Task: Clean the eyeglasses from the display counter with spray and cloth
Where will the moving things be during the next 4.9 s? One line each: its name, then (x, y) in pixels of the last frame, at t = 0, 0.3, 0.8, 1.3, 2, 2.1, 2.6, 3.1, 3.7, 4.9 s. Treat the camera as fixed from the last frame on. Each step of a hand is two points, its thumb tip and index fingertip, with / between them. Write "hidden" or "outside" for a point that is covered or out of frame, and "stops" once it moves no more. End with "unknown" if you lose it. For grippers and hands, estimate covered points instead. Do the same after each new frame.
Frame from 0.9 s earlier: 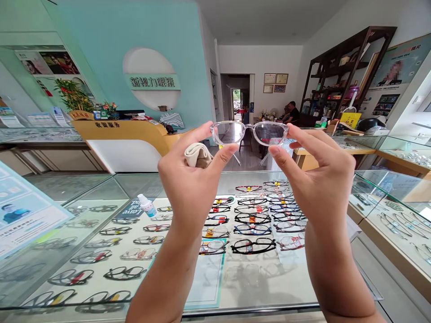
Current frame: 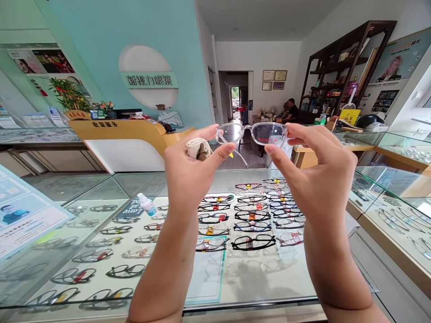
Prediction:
beige cleaning cloth: (198, 149) (200, 149) (200, 150) (201, 151) (202, 147) (201, 147) (202, 151) (206, 146) (206, 155) (204, 156)
left hand: (236, 142)/(218, 128) (238, 142)/(219, 127) (239, 140)/(216, 128) (236, 142)/(215, 129) (235, 144)/(220, 130) (235, 143)/(220, 131) (234, 143)/(216, 132) (240, 140)/(220, 121) (240, 144)/(204, 121) (241, 149)/(210, 123)
right hand: (273, 145)/(276, 129) (274, 146)/(277, 127) (270, 146)/(272, 128) (265, 146)/(268, 132) (268, 146)/(274, 128) (269, 145)/(274, 129) (265, 147)/(270, 131) (268, 142)/(271, 119) (265, 145)/(273, 116) (287, 126)/(281, 127)

